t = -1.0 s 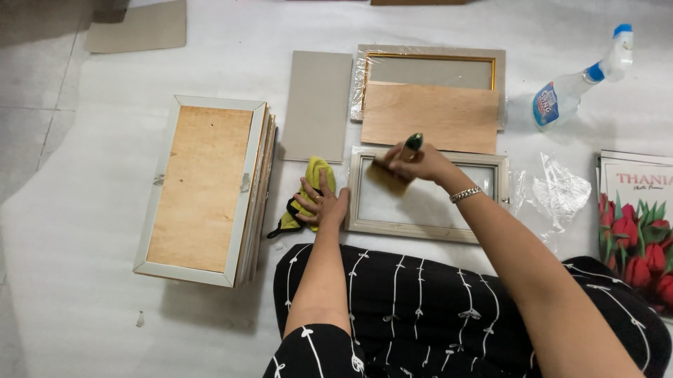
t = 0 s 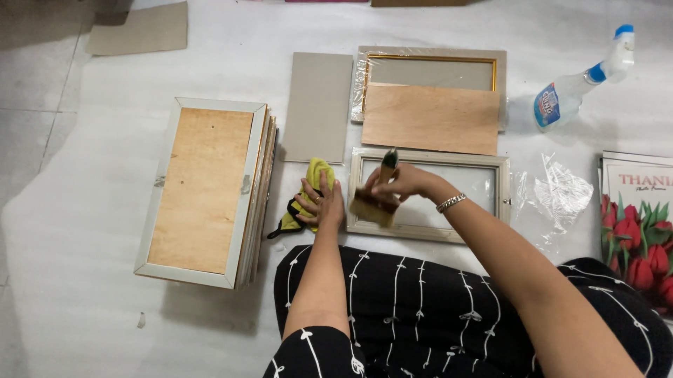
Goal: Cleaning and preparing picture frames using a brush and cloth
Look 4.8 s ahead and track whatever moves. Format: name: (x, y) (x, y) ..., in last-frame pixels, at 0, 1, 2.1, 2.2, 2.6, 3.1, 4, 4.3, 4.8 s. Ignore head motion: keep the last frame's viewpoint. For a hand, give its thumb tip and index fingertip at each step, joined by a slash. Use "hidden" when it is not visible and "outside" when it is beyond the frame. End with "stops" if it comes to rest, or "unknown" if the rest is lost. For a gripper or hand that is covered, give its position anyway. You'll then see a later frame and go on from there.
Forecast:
wide paintbrush with green-tipped handle: (381, 192) (380, 192) (395, 167) (398, 201) (426, 171) (458, 177) (505, 155) (491, 206) (429, 171)
right hand: (371, 191)/(368, 183) (368, 189)/(367, 183) (386, 169)/(383, 158) (389, 204)/(384, 197) (419, 175)/(416, 167) (451, 183)/(450, 179) (497, 162)/(498, 159) (489, 210)/(485, 206) (430, 181)/(427, 175)

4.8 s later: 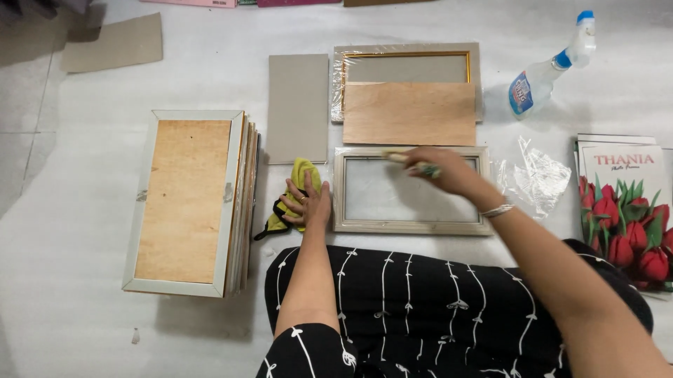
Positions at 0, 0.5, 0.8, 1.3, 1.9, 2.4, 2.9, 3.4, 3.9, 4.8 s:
wide paintbrush with green-tipped handle: (410, 163) (367, 175) (460, 165) (488, 158) (453, 206) (363, 181) (360, 145) (496, 164) (373, 177) (415, 191)
right hand: (412, 173)/(408, 167) (365, 181)/(362, 175) (464, 176)/(460, 167) (473, 157)/(477, 151) (445, 216)/(450, 213) (355, 182)/(355, 176) (344, 144)/(351, 136) (490, 162)/(497, 155) (365, 177)/(369, 165) (412, 196)/(417, 184)

